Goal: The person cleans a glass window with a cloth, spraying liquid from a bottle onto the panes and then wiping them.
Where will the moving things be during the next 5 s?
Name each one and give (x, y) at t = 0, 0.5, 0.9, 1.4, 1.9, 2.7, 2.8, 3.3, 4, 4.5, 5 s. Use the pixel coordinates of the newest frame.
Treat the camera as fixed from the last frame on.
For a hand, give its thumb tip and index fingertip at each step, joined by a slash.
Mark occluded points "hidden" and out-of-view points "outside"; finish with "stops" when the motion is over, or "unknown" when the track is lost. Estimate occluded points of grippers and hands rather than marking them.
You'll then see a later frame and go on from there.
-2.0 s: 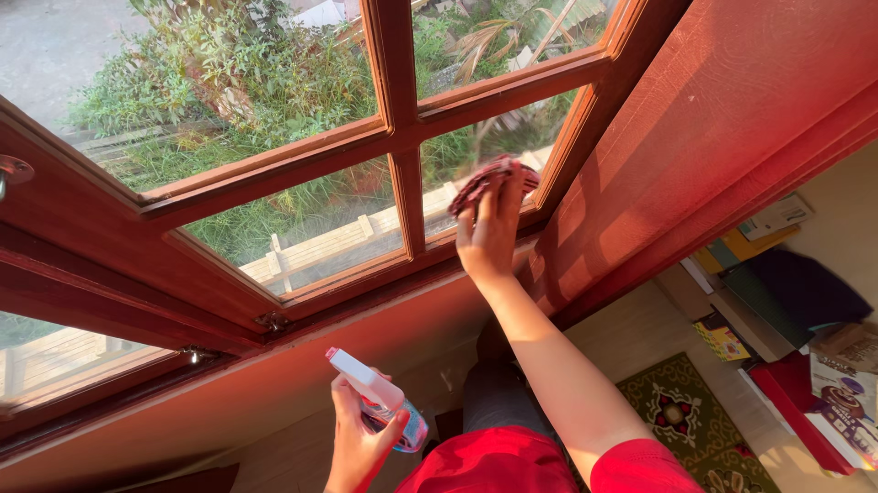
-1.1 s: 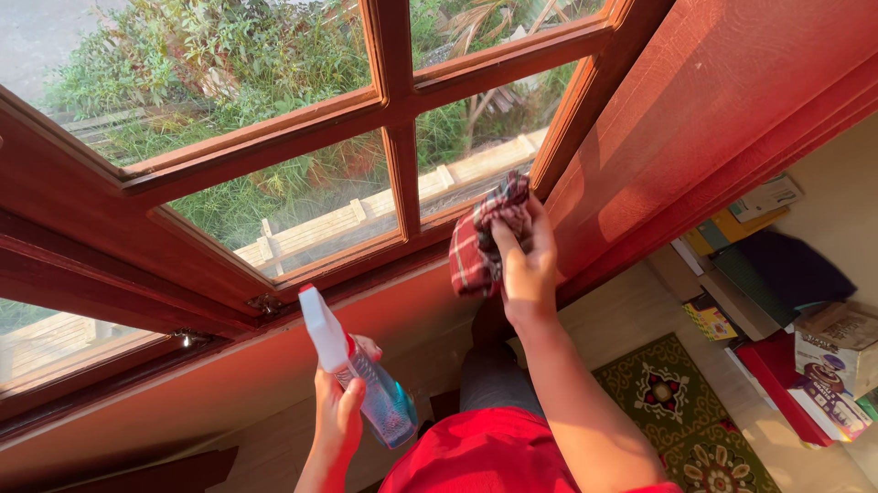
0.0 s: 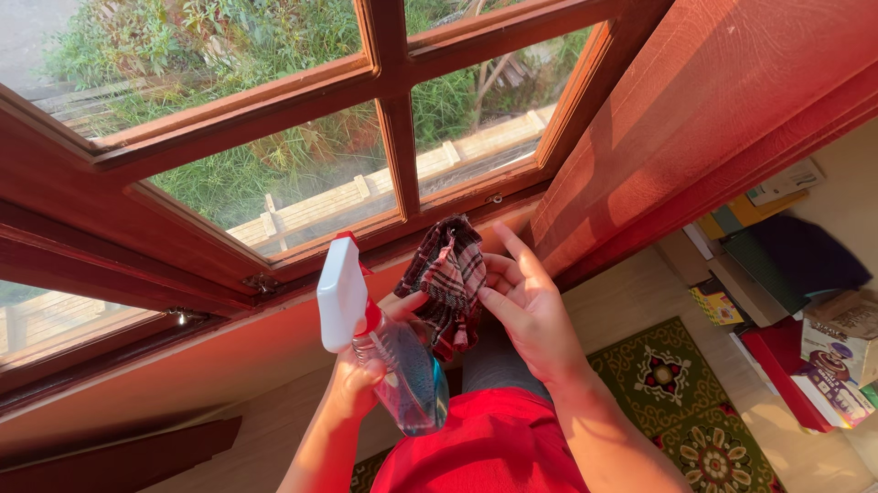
spray bottle with white trigger head: (386, 346) (385, 347) (392, 348) (393, 350) (393, 346) (391, 345) (386, 347) (465, 375) (377, 340) (406, 359) (399, 357)
red plaid cloth: (446, 279) (452, 288) (454, 281) (448, 285) (439, 286) (450, 297) (469, 293) (490, 267) (443, 285) (476, 320) (459, 299)
left hand: (376, 366)/(417, 297) (371, 375)/(416, 302) (381, 372)/(417, 302) (388, 375)/(421, 300) (387, 374)/(419, 300) (390, 372)/(419, 291) (388, 373)/(411, 289) (464, 419)/(474, 351) (377, 375)/(414, 293) (404, 394)/(440, 316) (402, 389)/(424, 307)
right hand: (484, 291)/(497, 227) (489, 300)/(515, 224) (494, 302)/(523, 228) (468, 305)/(485, 257) (466, 298)/(458, 266) (458, 299)/(463, 249) (479, 279)/(479, 246) (512, 257)/(519, 235) (498, 287)/(529, 241) (472, 287)/(467, 261) (487, 288)/(486, 271)

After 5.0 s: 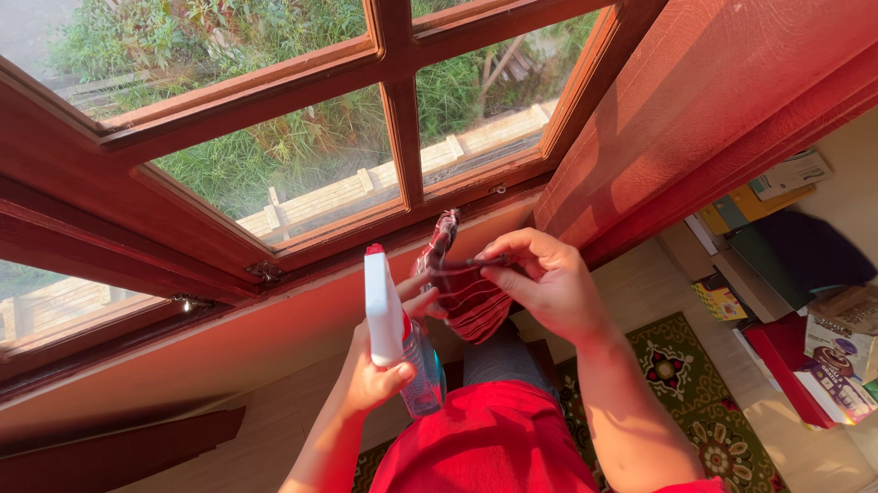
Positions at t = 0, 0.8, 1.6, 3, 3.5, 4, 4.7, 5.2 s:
spray bottle with white trigger head: (403, 340) (406, 326) (387, 320) (391, 310) (388, 320) (387, 309) (434, 327) (430, 330)
red plaid cloth: (464, 283) (491, 288) (489, 283) (455, 288) (495, 286) (496, 297) (482, 322) (489, 312)
left hand: (406, 370)/(429, 292) (418, 338)/(432, 296) (381, 322)/(411, 309) (400, 349)/(425, 284) (384, 347)/(429, 294) (389, 355)/(430, 292) (433, 358)/(483, 301) (422, 357)/(474, 278)
right hand: (492, 273)/(491, 256) (519, 256)/(499, 246) (533, 212)/(525, 202) (501, 312)/(497, 298) (563, 261)/(553, 252) (546, 280)/(541, 237) (503, 294)/(511, 284) (500, 297)/(501, 288)

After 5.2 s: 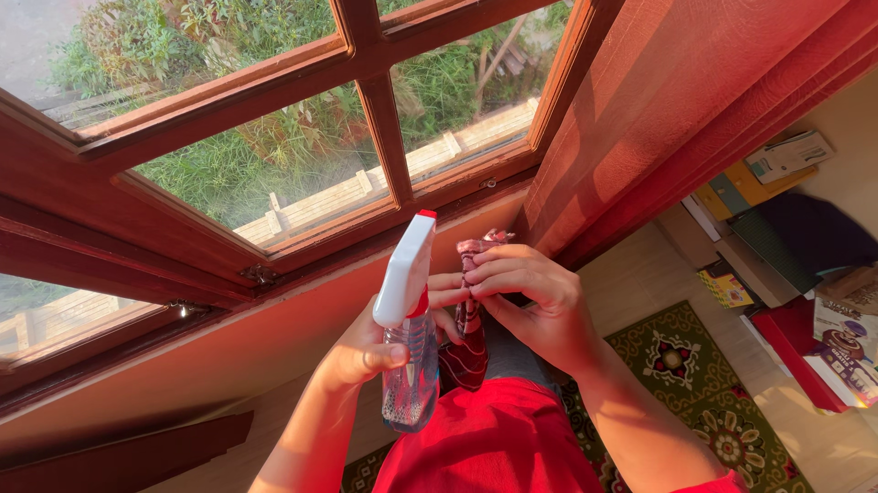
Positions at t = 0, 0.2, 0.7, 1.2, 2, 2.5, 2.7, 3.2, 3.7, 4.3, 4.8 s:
spray bottle with white trigger head: (409, 330) (407, 326) (398, 332) (401, 350) (401, 348) (383, 338) (388, 341) (400, 345) (373, 333) (406, 348) (374, 319)
red plaid cloth: (468, 310) (468, 307) (466, 313) (475, 363) (490, 273) (503, 262) (499, 272) (491, 286) (508, 271) (491, 257) (489, 268)
left hand: (398, 357)/(455, 276) (403, 351)/(456, 280) (388, 372)/(455, 305) (392, 392)/(460, 346) (400, 371)/(445, 318) (375, 373)/(427, 313) (372, 374)/(421, 281) (392, 372)/(446, 323) (369, 354)/(406, 280) (410, 379)/(442, 332) (373, 350)/(405, 290)
right hand: (479, 294)/(478, 285) (477, 299)/(474, 291) (491, 290)/(486, 224) (486, 333)/(452, 302) (530, 243)/(547, 232) (558, 224)/(581, 214) (557, 235)/(574, 225) (540, 245)/(555, 237) (566, 224)/(586, 217) (548, 221)/(566, 211) (561, 212)/(554, 206)

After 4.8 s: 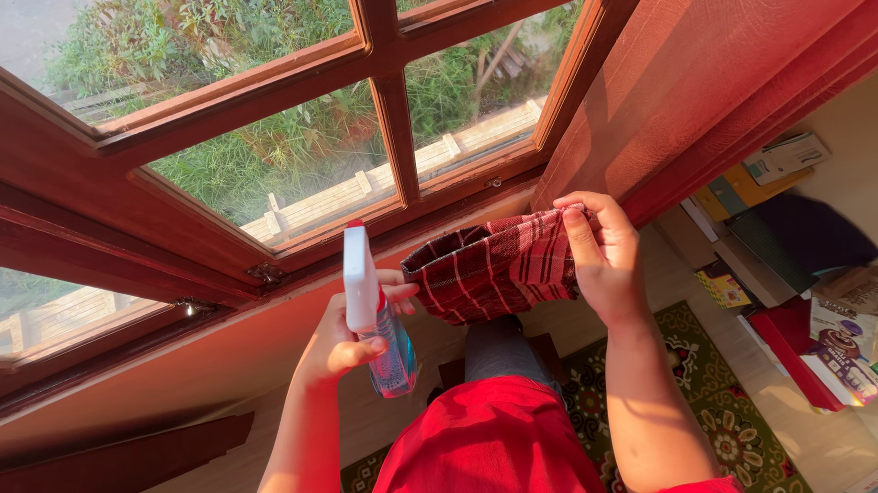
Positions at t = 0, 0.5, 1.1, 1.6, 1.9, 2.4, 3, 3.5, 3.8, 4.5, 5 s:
spray bottle with white trigger head: (379, 318) (412, 333) (369, 312) (344, 315) (391, 330) (390, 315) (369, 313) (362, 316) (348, 317) (344, 314) (345, 310)
red plaid cloth: (494, 267) (498, 272) (479, 279) (489, 266) (501, 263) (485, 265) (420, 281) (419, 285) (436, 271) (453, 264) (467, 266)
left hand: (379, 348)/(410, 289) (414, 362)/(440, 313) (374, 342)/(397, 284) (341, 350)/(373, 279) (388, 353)/(426, 297) (387, 335)/(425, 286) (364, 326)/(399, 273) (354, 337)/(395, 277) (342, 337)/(374, 274) (342, 334)/(376, 277) (351, 326)/(368, 266)
right hand: (566, 212)/(558, 206) (555, 223)/(546, 221) (552, 221)/(545, 201) (551, 231)/(543, 223) (555, 224)/(549, 219) (550, 208)/(536, 188) (470, 312)/(510, 234) (467, 271)/(462, 250) (487, 253)/(496, 216) (508, 255)/(503, 227) (522, 256)/(520, 240)

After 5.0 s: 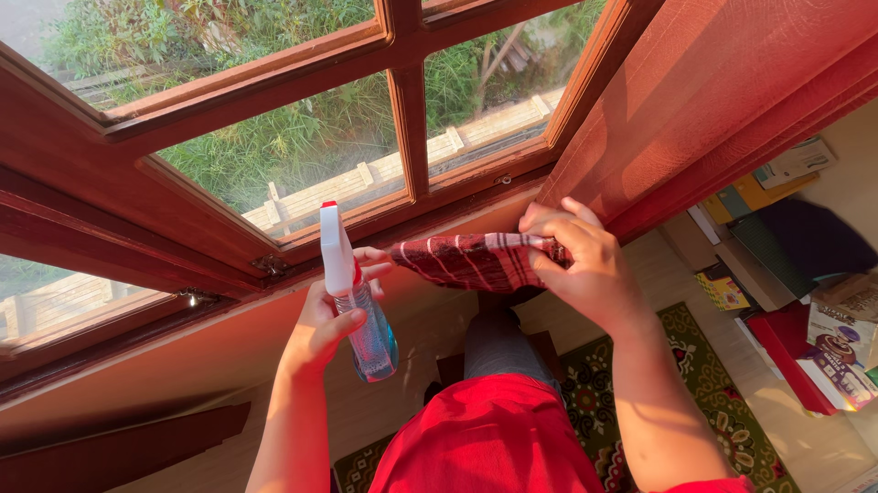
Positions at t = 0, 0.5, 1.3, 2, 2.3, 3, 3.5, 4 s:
spray bottle with white trigger head: (355, 301) (377, 298) (394, 293) (441, 312) (431, 308) (444, 289) (445, 291) (462, 280)
red plaid cloth: (480, 260) (503, 263) (490, 246) (481, 237) (472, 239) (548, 244) (534, 240) (533, 232)
left hand: (362, 317)/(378, 257) (372, 321)/(402, 245) (394, 307)/(419, 257) (444, 334)/(457, 246) (431, 327)/(456, 247) (462, 305)/(456, 264) (461, 296)/(439, 225) (484, 278)/(464, 225)
right hand: (536, 253)/(536, 236) (543, 248)/(543, 232) (530, 243)/(537, 176) (488, 241)/(504, 210) (470, 278)/(484, 222) (571, 240)/(551, 225) (552, 237)/(546, 224) (546, 227)/(556, 208)

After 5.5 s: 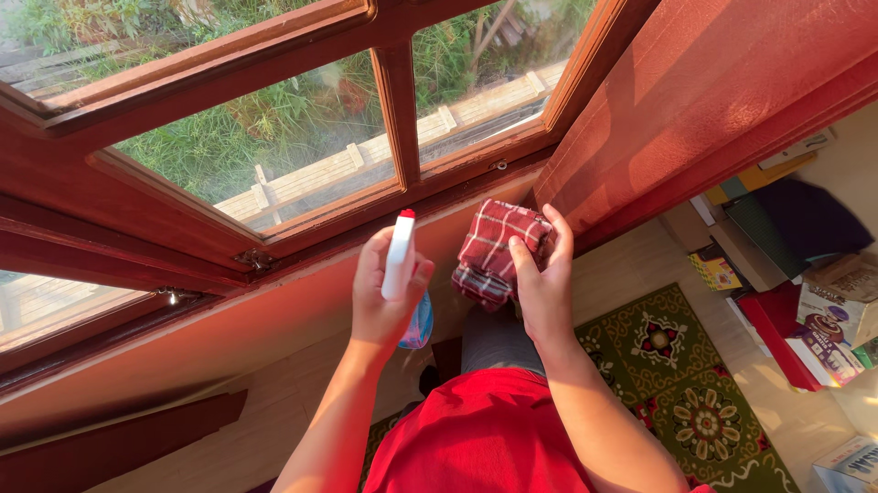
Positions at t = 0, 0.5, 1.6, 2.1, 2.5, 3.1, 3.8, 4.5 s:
spray bottle with white trigger head: (407, 283) (432, 290) (382, 275) (384, 273) (376, 274) (412, 287) (433, 290) (394, 272)
red plaid cloth: (501, 252) (450, 244) (416, 247) (421, 239) (453, 271) (450, 273) (475, 273) (473, 259)
left hand: (430, 264)/(408, 230) (465, 282)/(419, 220) (398, 236)/(364, 192) (394, 223)/(357, 186) (403, 237)/(346, 187) (468, 282)/(394, 198) (481, 293)/(389, 212) (431, 257)/(384, 191)
right hand: (516, 240)/(542, 208) (474, 260)/(463, 226) (514, 230)/(546, 187) (433, 305)/(434, 263) (493, 244)/(488, 222) (484, 251)/(481, 209) (480, 243)/(496, 199) (514, 227)/(514, 173)

